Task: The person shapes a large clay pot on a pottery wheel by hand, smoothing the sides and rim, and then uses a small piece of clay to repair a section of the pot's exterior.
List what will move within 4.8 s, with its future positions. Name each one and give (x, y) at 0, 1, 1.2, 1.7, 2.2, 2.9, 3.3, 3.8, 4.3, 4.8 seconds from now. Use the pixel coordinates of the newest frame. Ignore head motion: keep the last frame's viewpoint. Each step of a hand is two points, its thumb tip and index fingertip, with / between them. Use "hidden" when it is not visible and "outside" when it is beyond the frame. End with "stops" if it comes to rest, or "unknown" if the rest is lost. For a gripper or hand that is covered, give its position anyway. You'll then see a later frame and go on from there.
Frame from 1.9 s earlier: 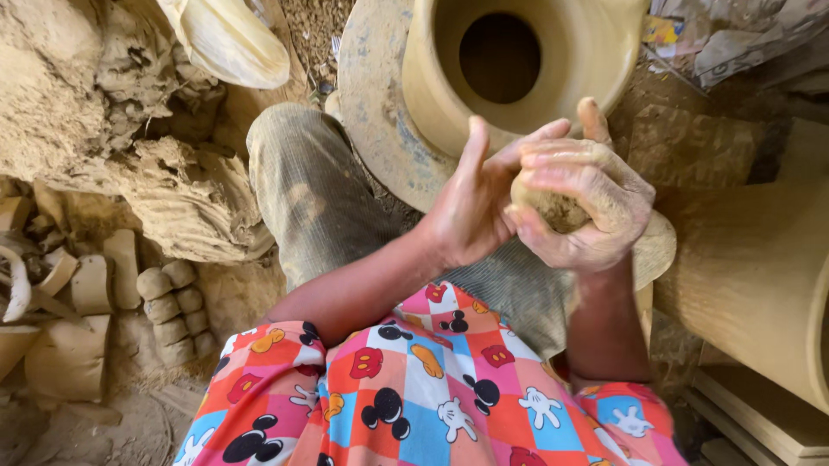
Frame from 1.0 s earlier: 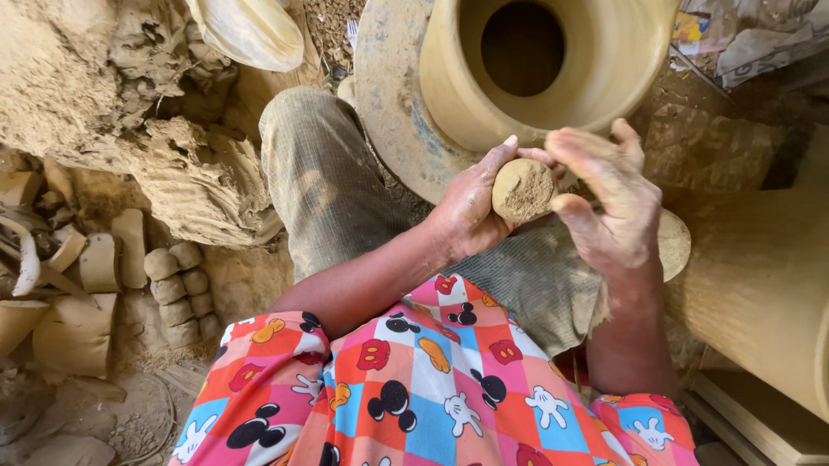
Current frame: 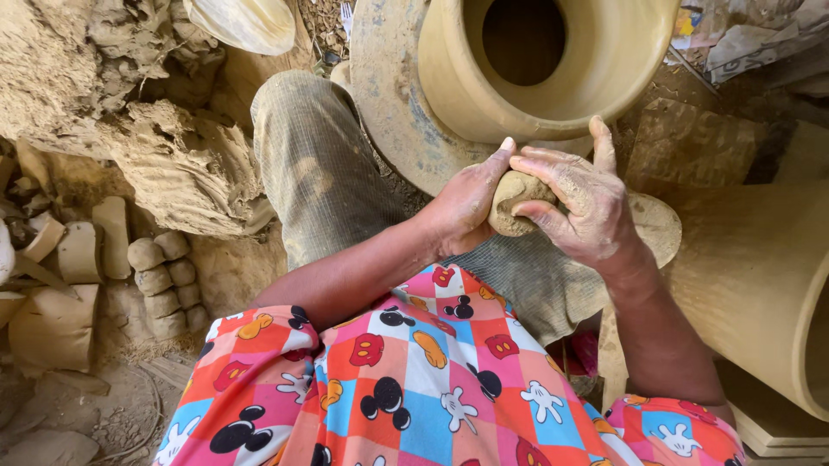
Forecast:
small clay ball: (519, 202) (537, 250) (508, 276) (514, 231) (538, 235) (579, 246) (582, 248) (568, 102) (555, 111) (549, 118)
large clay pot with rim knobs: (538, 47) (538, 47) (538, 47) (538, 47) (538, 47) (538, 47) (570, 24) (567, 22) (578, 21) (578, 21)
left hand: (504, 141)/(542, 162) (513, 182)/(550, 153) (517, 249)/(535, 161) (602, 407)/(689, 385) (558, 336)/(621, 319) (361, 45)/(355, 43) (360, 35)/(360, 30) (361, 43)/(359, 38) (360, 30)/(359, 24) (358, 34)/(354, 31)
right hand: (514, 213)/(519, 163) (666, 303)/(626, 139) (528, 237)/(488, 208) (552, 215)/(505, 204) (579, 216)/(533, 212) (618, 222)/(580, 218) (635, 212)/(580, 213) (567, 61)/(563, 64) (565, 75)/(559, 75) (540, 162)/(557, 70)

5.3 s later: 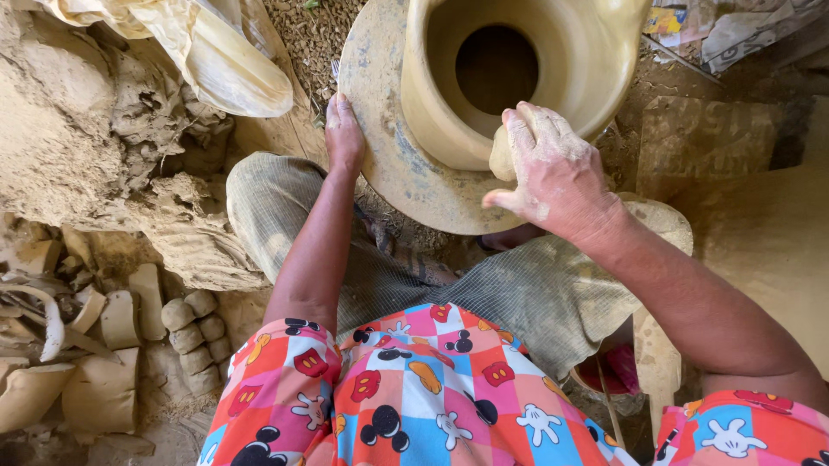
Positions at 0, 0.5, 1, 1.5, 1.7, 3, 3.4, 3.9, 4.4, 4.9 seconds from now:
small clay ball: (504, 154) (507, 153) (499, 153) (488, 148) (491, 145) (519, 176) (526, 182) (516, 194) (511, 181) (500, 175)
round pottery wheel: (402, 142) (405, 142) (403, 142) (397, 140) (396, 136) (401, 149) (404, 156) (405, 156) (389, 156) (384, 151)
left hand: (340, 96)/(339, 91) (342, 99)/(339, 93) (340, 95)/(336, 99) (349, 104)/(339, 111) (349, 105)/(342, 112) (351, 114)/(336, 118) (349, 115)/(338, 114) (352, 114)/(342, 116) (340, 109)/(336, 114) (340, 99)/(327, 106)
right hand: (499, 194)/(511, 114) (495, 174)/(512, 111) (488, 186)/(506, 117) (503, 185)/(494, 106) (517, 150)/(489, 95) (487, 158)/(499, 145) (507, 141)/(514, 157) (482, 160)/(475, 131) (526, 134)/(514, 116) (536, 145)/(520, 110)

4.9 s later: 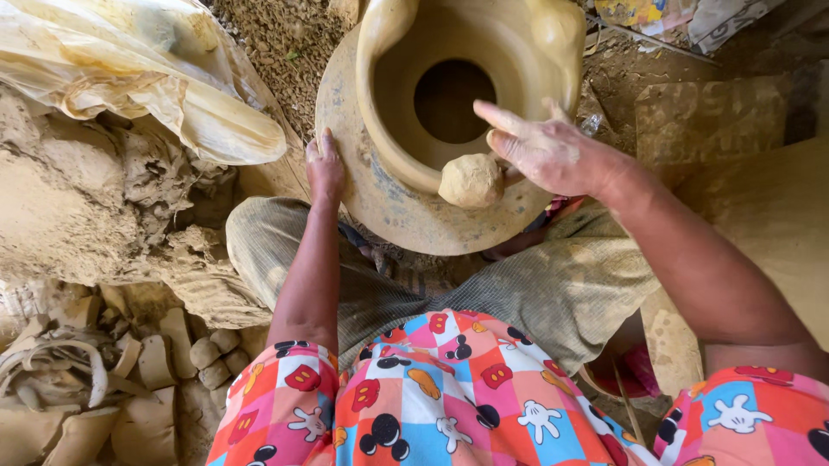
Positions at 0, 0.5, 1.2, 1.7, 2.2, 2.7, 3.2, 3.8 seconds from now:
small clay ball: (471, 181) (478, 162) (470, 168) (484, 165) (481, 169) (477, 173) (450, 161) (450, 161)
round pottery wheel: (376, 171) (380, 159) (385, 173) (387, 170) (383, 168) (389, 176) (382, 161) (391, 164)
left hand: (325, 130)/(316, 137) (336, 145)/(327, 148) (336, 151)/(332, 157) (337, 151)/(329, 156) (333, 149)/(325, 152) (336, 141)/(326, 150) (330, 134)/(334, 141) (337, 135)/(338, 144)
right hand: (496, 149)/(481, 118) (434, 183)/(458, 133) (440, 207)/(454, 152) (452, 166)/(481, 124) (440, 160)/(448, 136) (483, 200)/(496, 102) (449, 226)/(503, 147) (477, 216)/(507, 135)

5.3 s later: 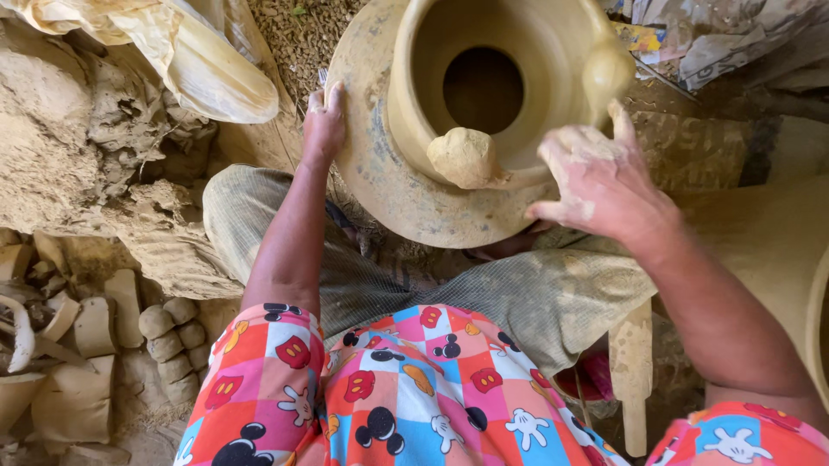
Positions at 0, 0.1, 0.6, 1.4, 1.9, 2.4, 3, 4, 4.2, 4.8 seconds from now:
small clay ball: (464, 157) (464, 157) (464, 157) (519, 151) (525, 138) (532, 121) (518, 102) (526, 60) (550, 46) (527, 5)
large clay pot with rim knobs: (500, 80) (500, 80) (500, 80) (496, 74) (474, 77) (465, 71) (452, 82) (437, 76) (427, 79) (427, 76)
left hand: (339, 84)/(331, 91) (339, 87)/(331, 94) (338, 119)/(333, 127) (326, 136)/(327, 139) (315, 110)/(314, 118) (317, 111)/(325, 119) (323, 114)/(332, 122) (339, 139)/(339, 142) (330, 135)/(322, 145) (337, 129)/(332, 141)
right hand: (525, 227)/(535, 154) (510, 229)/(531, 145) (490, 220)/(544, 137) (485, 198)/(581, 140) (488, 195)/(523, 141) (517, 190)/(534, 142) (541, 196)/(546, 116) (547, 123)/(566, 5) (567, 101)/outside (551, 43)/outside

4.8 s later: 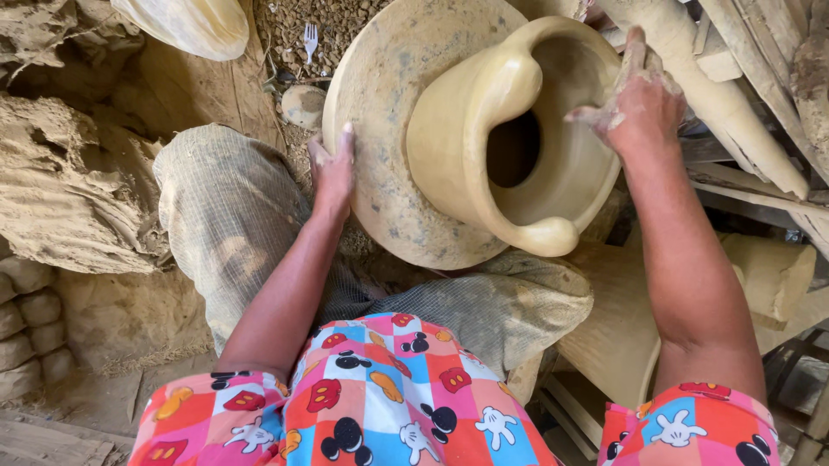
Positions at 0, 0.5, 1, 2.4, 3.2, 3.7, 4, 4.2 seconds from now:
small clay ball: (601, 100) (595, 62) (592, 33) (602, 66) (616, 160) (600, 199) stops
left hand: (346, 126)/(325, 131) (351, 122)/(331, 120) (348, 121)/(331, 123) (346, 127)/(317, 118) (351, 123)/(311, 103) (364, 87)/(332, 62) (359, 90)/(331, 68) (362, 94)/(335, 68)
right hand: (577, 121)/(638, 50) (570, 77)/(622, 40) (559, 55)/(605, 13) (568, 99)/(611, 56) (595, 204)/(659, 104) (592, 244)/(610, 160) (578, 245)/(606, 169) (577, 251)/(610, 163)

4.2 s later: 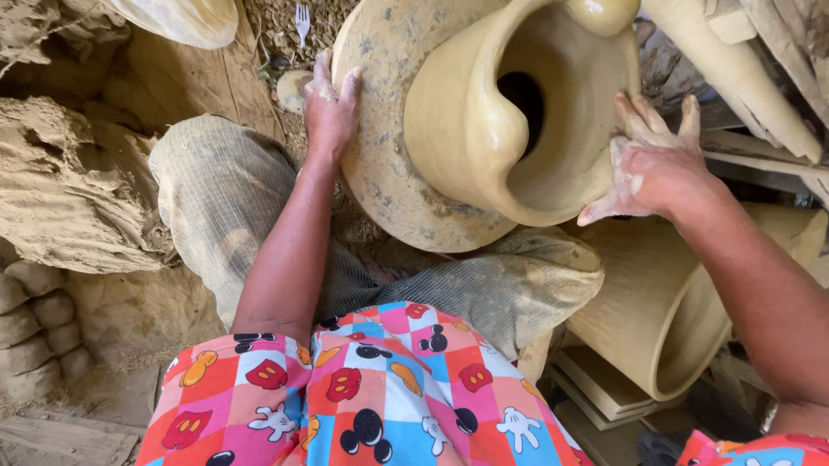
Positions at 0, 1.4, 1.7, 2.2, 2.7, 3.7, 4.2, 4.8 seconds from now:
small clay ball: (601, 171) (589, 159) (587, 156) (570, 175) (582, 188) (583, 183) (595, 177) (590, 191)
large clay pot with rim knobs: (521, 104) (521, 104) (518, 113) (523, 104) (525, 103) (507, 107) (517, 94) (506, 90)
round pottery wheel: (391, 145) (388, 150) (387, 147) (388, 138) (388, 135) (362, 133) (368, 129) (362, 139)
left hand: (356, 74)/(326, 48) (352, 74)/(323, 51) (352, 62)/(324, 41) (369, 101)/(317, 77) (369, 88)/(316, 61) (329, 70)/(314, 70) (331, 71)/(308, 71) (333, 51)/(305, 48)
right hand: (584, 224)/(616, 132) (585, 227)/(577, 170) (580, 224)/(559, 139) (572, 219)/(557, 191) (556, 232)/(571, 166) (527, 243)/(558, 196) (529, 239)/(564, 186) (530, 249)/(562, 200)

